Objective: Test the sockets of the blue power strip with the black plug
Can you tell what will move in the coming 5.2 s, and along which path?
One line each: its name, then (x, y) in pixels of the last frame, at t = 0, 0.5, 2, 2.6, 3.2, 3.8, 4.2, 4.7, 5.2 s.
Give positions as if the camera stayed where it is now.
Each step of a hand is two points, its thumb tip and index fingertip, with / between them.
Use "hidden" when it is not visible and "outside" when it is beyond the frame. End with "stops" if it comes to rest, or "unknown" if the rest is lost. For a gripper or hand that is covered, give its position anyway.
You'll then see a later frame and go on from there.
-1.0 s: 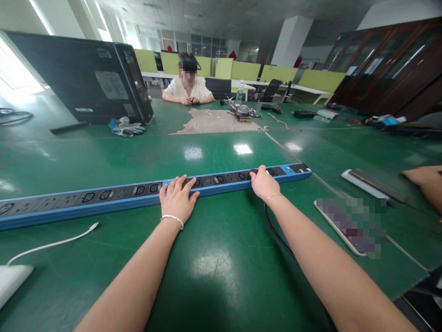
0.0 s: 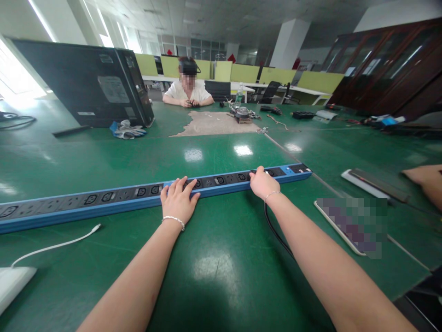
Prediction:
black plug with cable: (254, 173) (254, 174) (284, 169) stops
right hand: (252, 174)/(256, 174) (252, 172)/(256, 174) (280, 166)/(286, 167) stops

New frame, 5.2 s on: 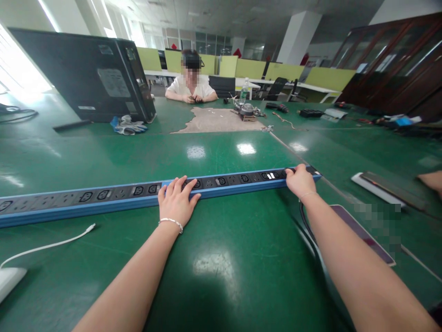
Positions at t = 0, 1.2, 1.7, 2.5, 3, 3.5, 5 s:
black plug with cable: (291, 172) (326, 167) (302, 168) (297, 171) (297, 171) (296, 170) (319, 166)
right hand: (288, 169)/(294, 170) (326, 165)/(326, 170) (299, 166)/(302, 169) (295, 168)/(299, 170) (294, 167)/(299, 169) (295, 168)/(299, 170) (319, 165)/(320, 174)

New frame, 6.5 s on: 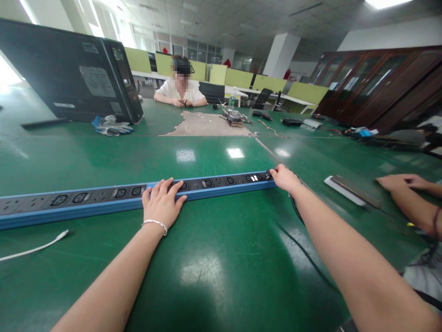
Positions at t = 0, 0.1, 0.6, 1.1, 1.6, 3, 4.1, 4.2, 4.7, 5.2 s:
black plug with cable: (274, 172) (273, 173) (271, 173) (271, 175) (270, 174) (272, 173) (246, 176) (245, 176) stops
right hand: (271, 170)/(274, 172) (270, 170)/(274, 172) (268, 172)/(272, 173) (269, 173)/(272, 172) (267, 172)/(271, 172) (269, 171)/(272, 173) (247, 174)/(246, 174) (246, 173)/(245, 174) (245, 172)/(245, 175) (241, 174)/(242, 174)

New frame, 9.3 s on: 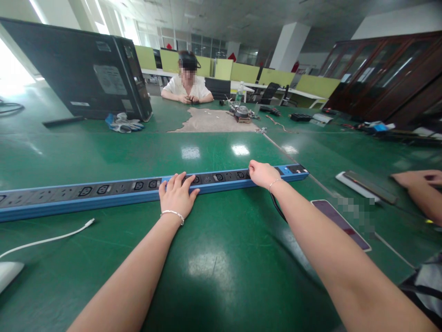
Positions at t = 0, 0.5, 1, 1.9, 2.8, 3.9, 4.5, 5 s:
black plug with cable: (251, 171) (266, 164) (242, 173) (210, 176) (213, 176) (205, 179) (208, 178) (211, 179)
left hand: (196, 189)/(193, 177) (196, 189)/(193, 178) (196, 189)/(193, 177) (197, 189)/(193, 177) (197, 189)/(193, 177) (196, 189)/(193, 177) (194, 184)/(193, 177) (214, 176)/(209, 179)
right hand: (251, 168)/(250, 171) (267, 158)/(265, 162) (243, 168)/(243, 170) (211, 169)/(211, 173) (212, 169)/(211, 171) (205, 174)/(204, 174) (234, 175)/(232, 170) (236, 177)/(232, 169)

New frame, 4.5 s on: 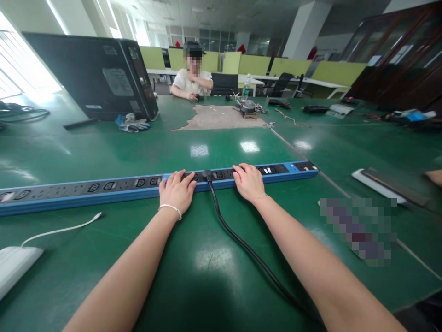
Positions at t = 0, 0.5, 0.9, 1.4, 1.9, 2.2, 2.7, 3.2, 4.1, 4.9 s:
black plug with cable: (207, 175) (210, 177) (209, 176) (209, 176) (208, 176) (210, 167) (160, 171) (162, 177) (167, 177) (166, 177)
left hand: (193, 181)/(193, 174) (213, 173)/(210, 176) (212, 172)/(208, 175) (213, 173)/(209, 174) (211, 172)/(209, 169) (215, 157)/(212, 154) (163, 168)/(156, 169) (165, 174)/(160, 176) (172, 175)/(163, 176) (172, 175)/(164, 176)
right hand: (235, 173)/(233, 167) (237, 174)/(234, 167) (232, 177)/(230, 168) (225, 182)/(227, 168) stops

